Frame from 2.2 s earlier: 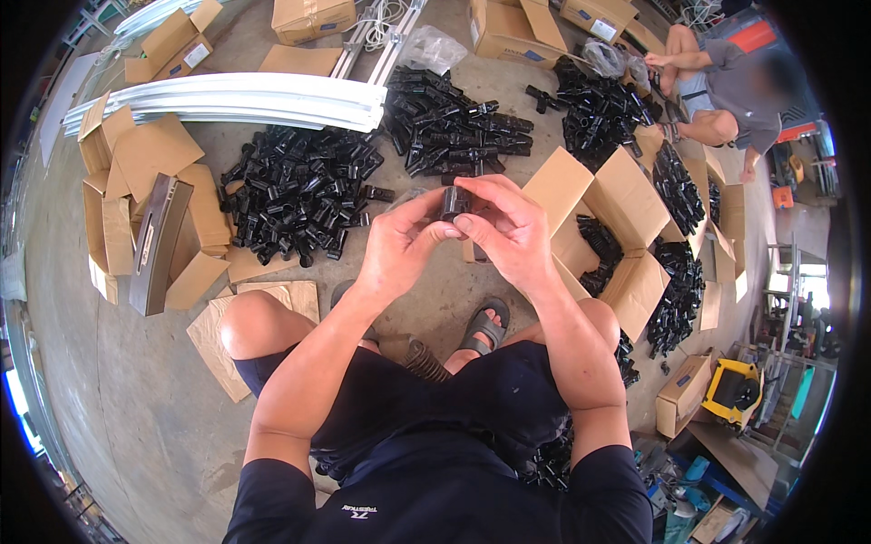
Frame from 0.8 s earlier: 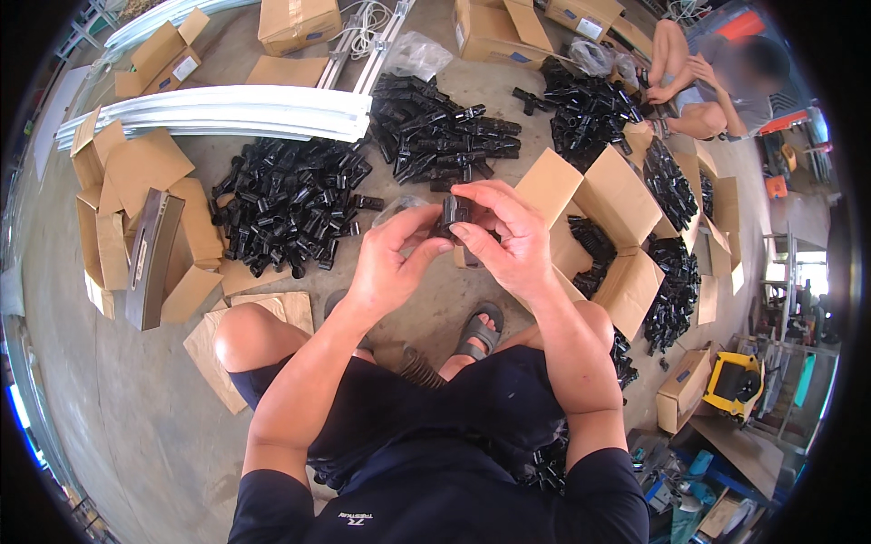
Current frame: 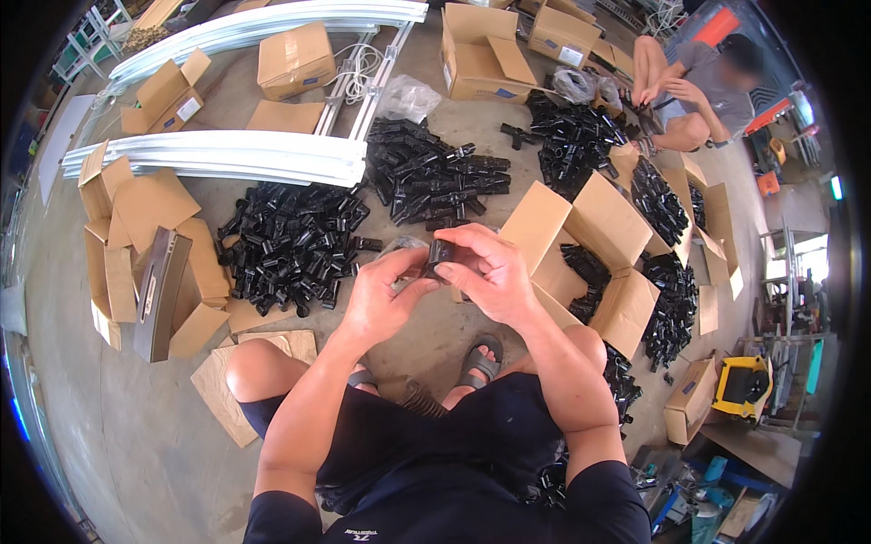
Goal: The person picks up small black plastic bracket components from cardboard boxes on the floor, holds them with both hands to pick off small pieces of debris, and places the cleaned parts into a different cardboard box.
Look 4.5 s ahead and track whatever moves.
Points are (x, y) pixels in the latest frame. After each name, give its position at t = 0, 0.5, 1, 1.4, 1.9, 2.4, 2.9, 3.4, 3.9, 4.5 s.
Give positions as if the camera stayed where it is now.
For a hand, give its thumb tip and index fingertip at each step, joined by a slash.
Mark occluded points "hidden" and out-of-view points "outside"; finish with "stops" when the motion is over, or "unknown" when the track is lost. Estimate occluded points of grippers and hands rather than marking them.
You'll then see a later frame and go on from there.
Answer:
black plastic T-shaped bracket: (438, 256) (438, 261) (440, 251) (431, 238) (420, 236) (442, 251) (449, 267) (436, 274) (432, 272) (431, 268)
left hand: (431, 282)/(431, 251) (431, 286)/(431, 257) (435, 283)/(431, 252) (432, 272)/(402, 220) (420, 262)/(390, 205) (431, 276)/(420, 221) (430, 287)/(439, 228) (425, 291)/(439, 231) (421, 288)/(434, 229) (421, 282)/(433, 222)
right hand: (444, 269)/(438, 237) (445, 274)/(439, 241) (443, 261)/(441, 233) (467, 229)/(461, 208) (482, 275)/(484, 278) (475, 273)/(477, 270) (480, 249)/(474, 235) (451, 283)/(438, 266) (443, 282)/(437, 267) (443, 275)/(433, 261)

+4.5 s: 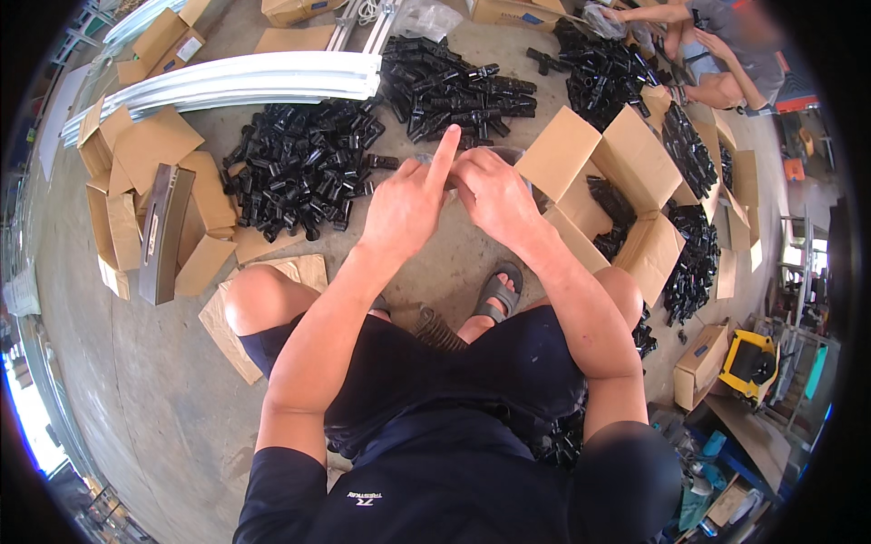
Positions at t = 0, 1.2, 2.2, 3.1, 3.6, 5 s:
black plastic T-shaped bracket: (450, 180) (456, 146) (448, 123) (456, 132) (450, 131) (457, 136)
left hand: (439, 195)/(454, 127) (447, 163)/(439, 147) (425, 140)/(423, 128) (443, 145)/(442, 133) (440, 144)/(439, 131) (445, 148)/(446, 136)
right hand: (463, 188)/(453, 172) (447, 194)/(452, 195) (465, 128)/(467, 127) (481, 141)/(478, 127) stops

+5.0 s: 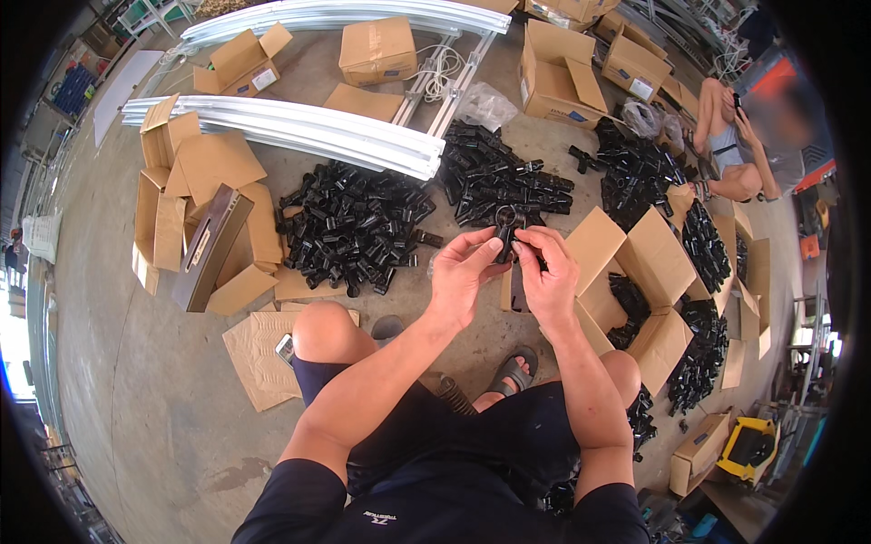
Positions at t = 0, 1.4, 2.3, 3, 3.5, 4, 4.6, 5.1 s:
left hand: (495, 243)/(496, 232) (500, 248)/(499, 233) (499, 248)/(499, 233) (502, 251)/(502, 236) (503, 250)/(503, 235) (507, 255)/(506, 240) (503, 252)/(502, 237) (419, 224)/(392, 222)
right hand: (521, 243)/(521, 232) (524, 246)/(524, 239) (525, 250)/(524, 238) (524, 245)/(527, 243) (521, 241)/(529, 246) (524, 244)/(534, 250) (522, 243)/(531, 254) (544, 244)/(553, 252)

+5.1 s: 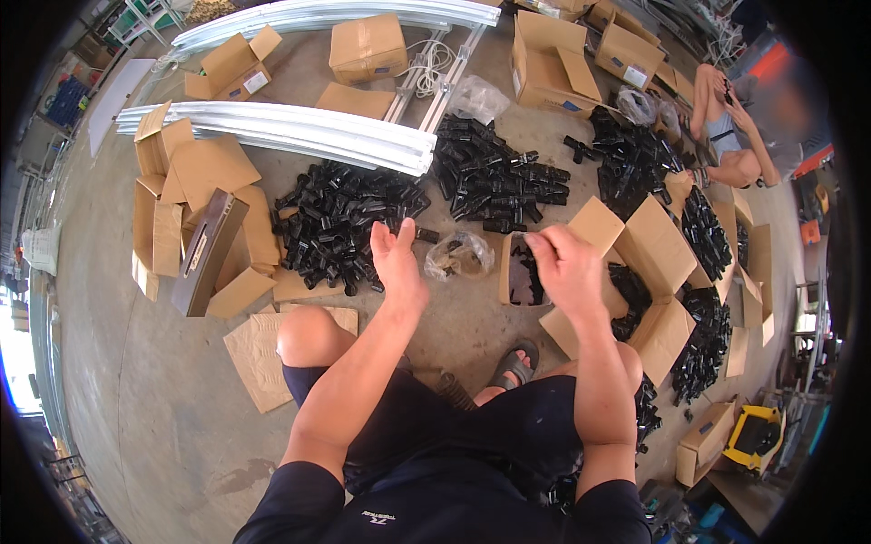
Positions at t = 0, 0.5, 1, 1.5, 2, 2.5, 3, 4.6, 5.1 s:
black plastic T-shaped bracket: hidden hidden hidden hidden hidden hidden hidden (485, 243) (517, 261)
left hand: (410, 220)/(383, 220) (491, 257)/(484, 242) (523, 310)/(523, 304) (530, 320)/(530, 313) (536, 327)/(537, 320) (531, 329)/(530, 323) (537, 317)/(535, 309) (488, 245)/(503, 243) (518, 274)/(528, 269)
right hand: (536, 236)/(546, 244) (641, 293)/(647, 299) (606, 328)/(624, 319) (617, 317)/(622, 321) (605, 323)/(610, 324) (602, 318)/(613, 314) (622, 290)/(625, 297) (511, 265)/(507, 242) (517, 259)/(516, 247)

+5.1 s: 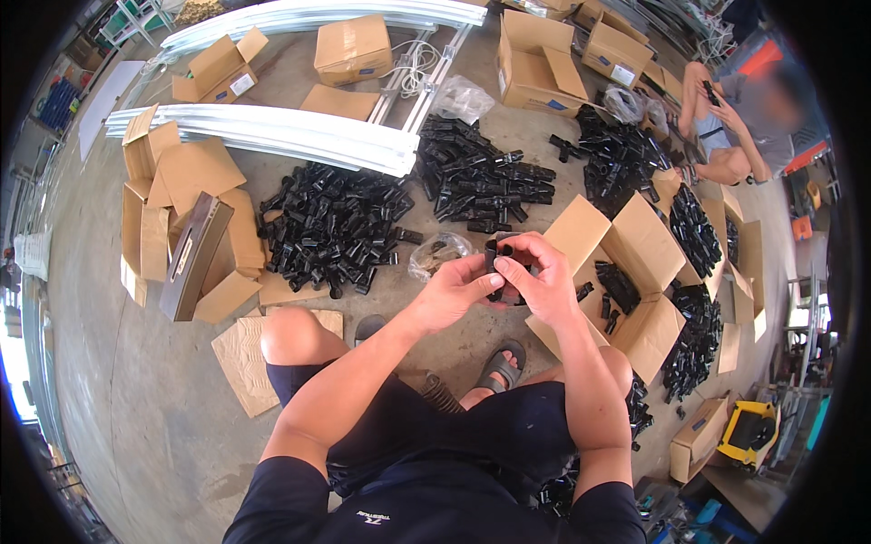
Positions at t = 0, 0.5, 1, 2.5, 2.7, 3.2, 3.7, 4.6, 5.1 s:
black plastic T-shaped bracket: (498, 261) (508, 242) (455, 242) (496, 261) (494, 261) (500, 256) (496, 251) (496, 240) (488, 245)
left hand: (500, 275)/(510, 269) (476, 247)/(495, 258) (451, 238)/(461, 244) (487, 284)/(493, 258) (482, 282)/(490, 258) (487, 280)/(490, 253) (484, 277)/(490, 249) (482, 271)/(473, 224) (467, 270)/(450, 200)
right hand: (498, 259)/(497, 248) (510, 250)/(520, 227) (467, 276)/(458, 254) (493, 276)/(498, 241) (490, 274)/(495, 241) (499, 266)/(502, 238) (494, 261)/(501, 230) (515, 249)/(517, 217) (488, 255)/(483, 226)

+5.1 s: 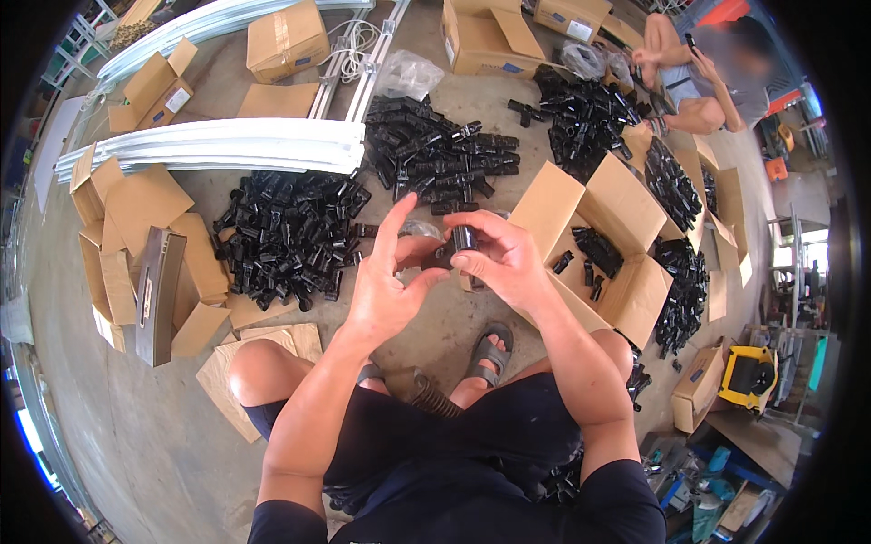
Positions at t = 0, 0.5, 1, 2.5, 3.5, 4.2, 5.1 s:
black plastic T-shaped bracket: (457, 245) (452, 239) (416, 222) (439, 250) (448, 256) (442, 279) (428, 248)
left hand: (437, 275)/(407, 199) (434, 270)/(398, 195) (402, 254)/(322, 187) (418, 278)/(370, 206) (428, 277)/(412, 211) (426, 297)/(423, 236) (417, 270)/(412, 234)
right hand: (459, 259)/(450, 223) (457, 245)/(451, 212) (425, 247)/(429, 246) (488, 260)/(489, 261) (490, 219)/(496, 214) (460, 269)/(462, 261) (493, 231)/(482, 217)

